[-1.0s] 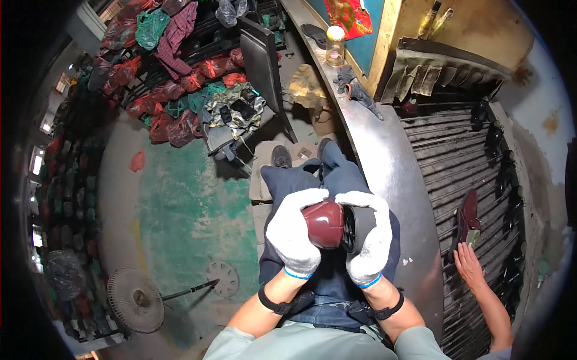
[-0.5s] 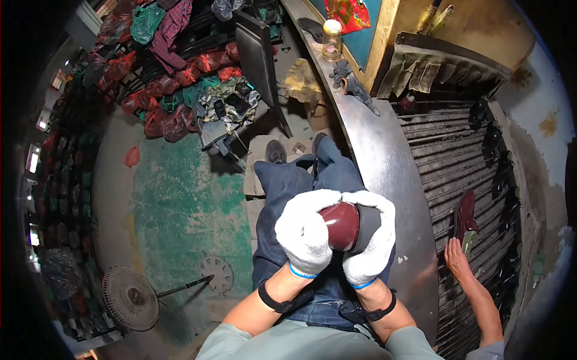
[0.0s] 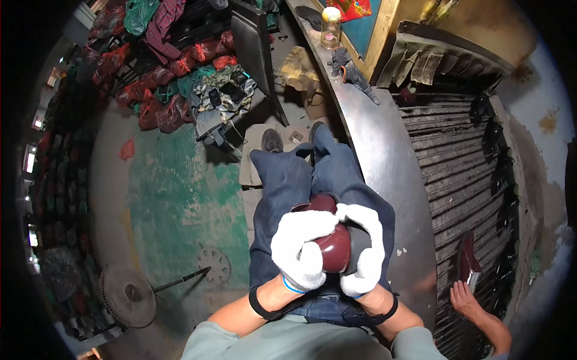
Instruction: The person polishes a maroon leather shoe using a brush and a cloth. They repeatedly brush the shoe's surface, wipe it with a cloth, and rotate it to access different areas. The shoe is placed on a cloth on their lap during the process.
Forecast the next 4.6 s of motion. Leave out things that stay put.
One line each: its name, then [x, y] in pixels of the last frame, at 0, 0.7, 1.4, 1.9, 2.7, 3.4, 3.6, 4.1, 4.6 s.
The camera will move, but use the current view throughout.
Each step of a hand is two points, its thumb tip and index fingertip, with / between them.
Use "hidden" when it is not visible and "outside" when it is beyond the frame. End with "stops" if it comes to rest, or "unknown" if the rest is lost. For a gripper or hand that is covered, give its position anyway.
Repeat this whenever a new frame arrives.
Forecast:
maroon leather loafer with dark sole: [333, 241] [318, 244] [311, 233] [312, 240] [335, 202] [334, 224] [335, 227] [333, 220] [326, 214]
left hand: [313, 242]/[329, 226] [315, 254]/[296, 239] [320, 256]/[293, 235] [315, 280]/[291, 238] [351, 290]/[343, 242] [286, 187]/[309, 169] [285, 186]/[307, 166] [310, 179]/[315, 163] [310, 220]/[299, 193]
right hand: [361, 256]/[350, 210] [354, 259]/[348, 239] [342, 263]/[338, 241] [369, 197]/[345, 180] [336, 249]/[364, 202] [352, 242]/[321, 229] [350, 245]/[322, 235] [341, 238]/[327, 227] [337, 215]/[319, 210]

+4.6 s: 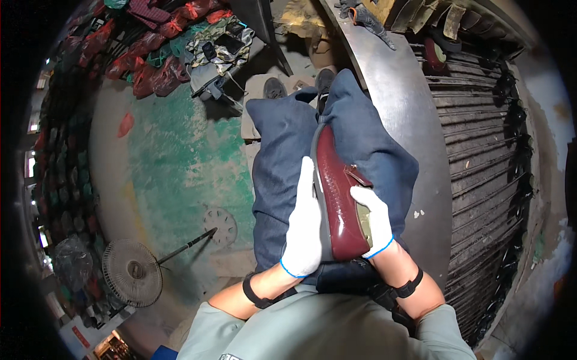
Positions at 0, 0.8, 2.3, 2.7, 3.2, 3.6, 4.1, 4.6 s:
maroon leather loafer with dark sole: [340, 195] [336, 180] [477, 148] [478, 150] [486, 158] stops
maroon loafer upper on green last: [435, 55] [435, 55] [435, 55] [435, 55] [435, 55] [435, 55] [445, 56] [469, 105]
black rubber shoe sole: [447, 42] [447, 42] [447, 42] [447, 42] [447, 42] [383, 93] [333, 162] [327, 160]
left hand: [321, 202]/[307, 165] [331, 165]/[314, 108] [296, 119]/[306, 107] [321, 130]/[324, 110] [317, 120]/[326, 142] [344, 102]/[364, 98] [324, 142]/[324, 118] [308, 95]/[329, 83]
right hand: [351, 192]/[331, 182] [326, 234]/[365, 180] [456, 155]/[476, 166] [451, 159]/[477, 173] [447, 74]/[468, 78] [407, 143]/[413, 120] [434, 68]/[450, 70] [474, 135]/[448, 114]

